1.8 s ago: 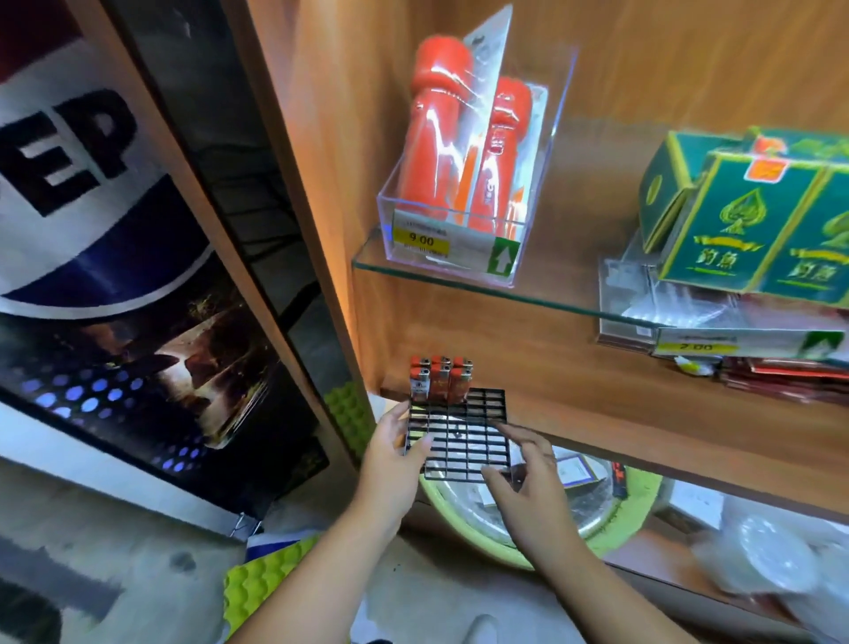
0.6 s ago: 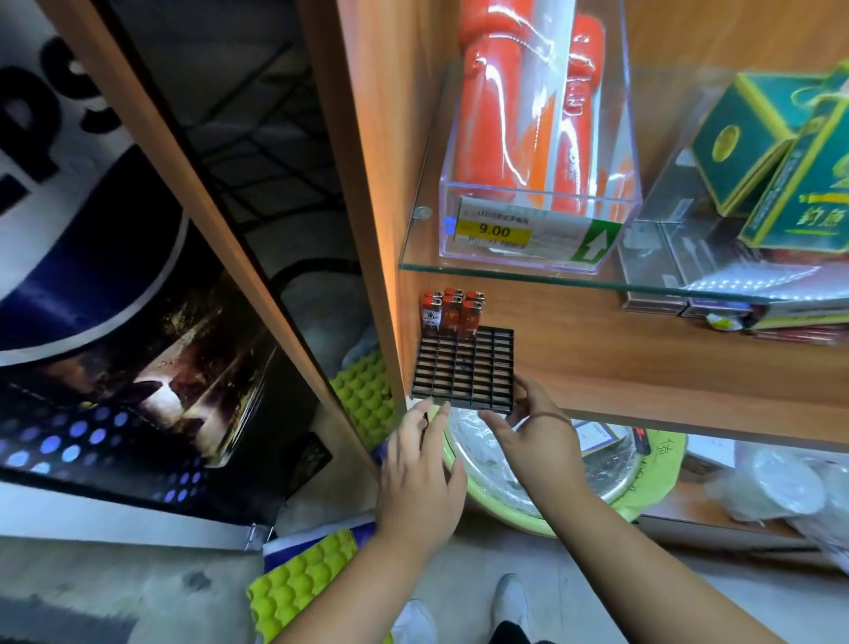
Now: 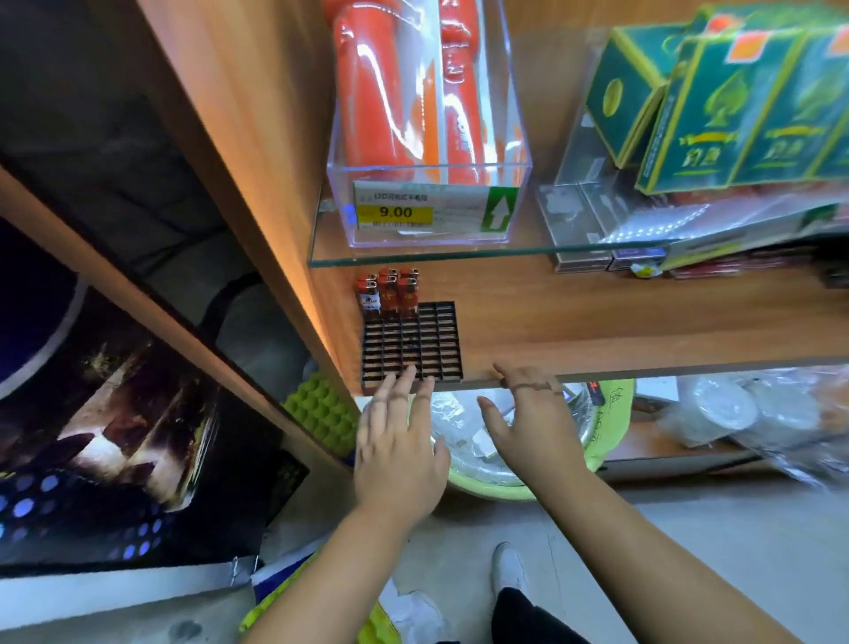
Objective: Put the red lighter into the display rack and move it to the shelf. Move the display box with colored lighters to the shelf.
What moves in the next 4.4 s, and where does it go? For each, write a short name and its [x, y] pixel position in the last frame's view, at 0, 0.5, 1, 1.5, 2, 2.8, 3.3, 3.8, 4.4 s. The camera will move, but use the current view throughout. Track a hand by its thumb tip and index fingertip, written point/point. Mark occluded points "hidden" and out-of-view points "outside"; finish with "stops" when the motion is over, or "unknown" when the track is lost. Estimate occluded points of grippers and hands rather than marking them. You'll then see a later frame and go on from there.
left hand: [437, 449]/[423, 386] [722, 465]/[722, 399] outside outside unknown
right hand: [484, 399]/[495, 365] [788, 497]/outside outside outside unknown

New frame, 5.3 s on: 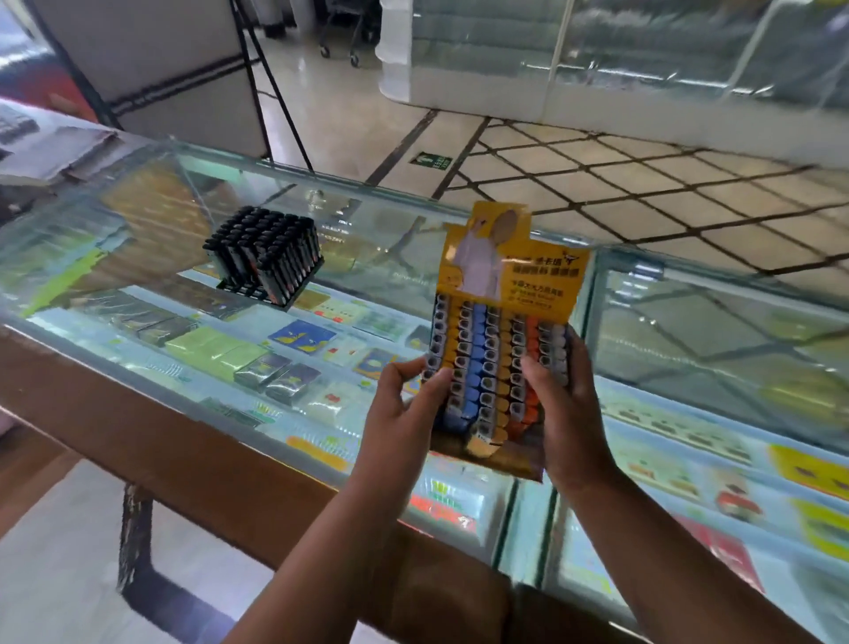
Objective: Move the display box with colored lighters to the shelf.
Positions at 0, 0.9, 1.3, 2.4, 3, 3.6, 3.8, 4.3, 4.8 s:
yellow display box of colored lighters: [496, 365] outside hidden hidden hidden hidden hidden hidden hidden
left hand: [448, 378]/[439, 372] outside unknown
right hand: [523, 358]/[536, 320] outside unknown

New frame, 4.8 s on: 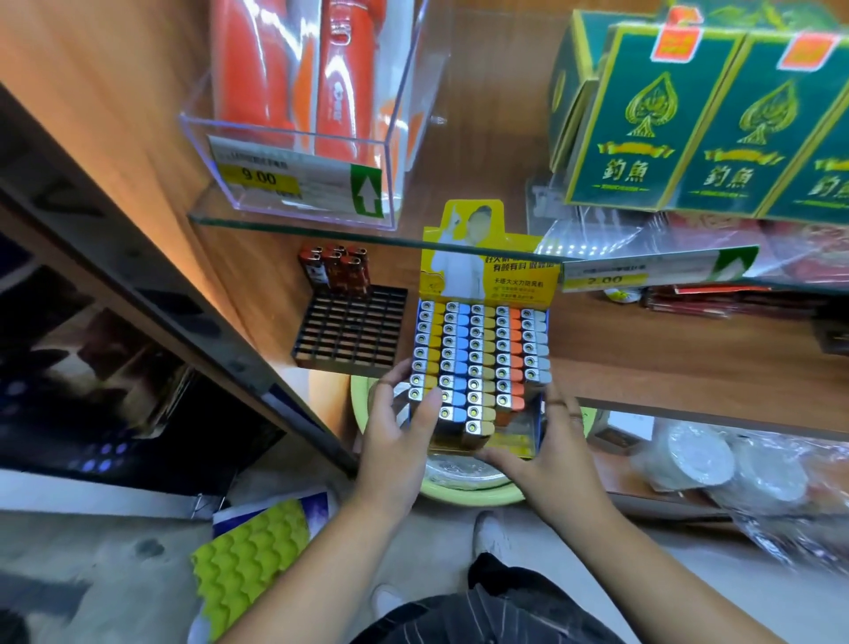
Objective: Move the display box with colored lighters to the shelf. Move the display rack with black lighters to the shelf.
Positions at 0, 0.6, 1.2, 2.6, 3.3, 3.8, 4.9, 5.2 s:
yellow display box of colored lighters: [480, 355] [458, 323] [460, 299] [557, 371] stops
left hand: [439, 389]/[421, 360] [427, 406]/[386, 352] [409, 375]/[386, 348] outside outside unknown
right hand: [473, 455]/[525, 371] [457, 411]/[506, 350] [454, 375]/[510, 331] outside unknown

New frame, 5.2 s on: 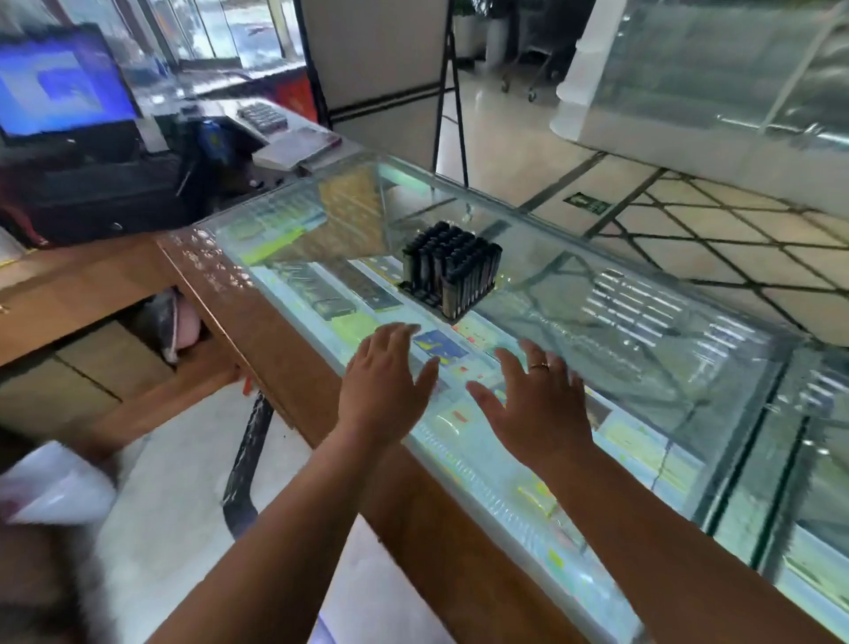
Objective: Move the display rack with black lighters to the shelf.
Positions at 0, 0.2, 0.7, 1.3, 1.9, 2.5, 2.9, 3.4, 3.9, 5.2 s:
rack of black lighters: [450, 271] [450, 271] [453, 268] [516, 310] [820, 523] hidden hidden hidden hidden hidden
left hand: [435, 356]/[413, 325] [426, 293]/[404, 274] [427, 241]/[427, 241] [499, 311]/[495, 292] [814, 533]/[759, 450] unknown
right hand: [471, 380]/[501, 347] [454, 314]/[491, 299] [453, 257]/[506, 249] [531, 304]/[567, 279] outside unknown

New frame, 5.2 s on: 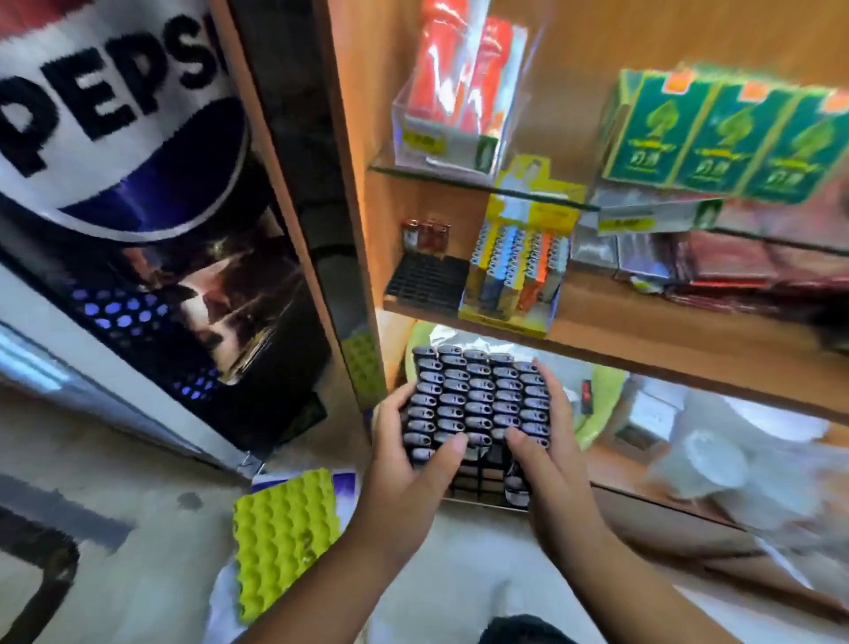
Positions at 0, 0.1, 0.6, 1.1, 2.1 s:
rack of black lighters: [478, 418] [515, 402] [631, 349] [629, 340] [614, 335]
left hand: [463, 442]/[427, 382] [500, 420]/[465, 366] [627, 355]/[587, 323] [628, 347]/[593, 315] [614, 374]/[576, 308]
right hand: [506, 429]/[530, 360] [544, 412]/[568, 352] [657, 352]/[670, 314] [650, 350]/[661, 309] [614, 390]/[651, 347]

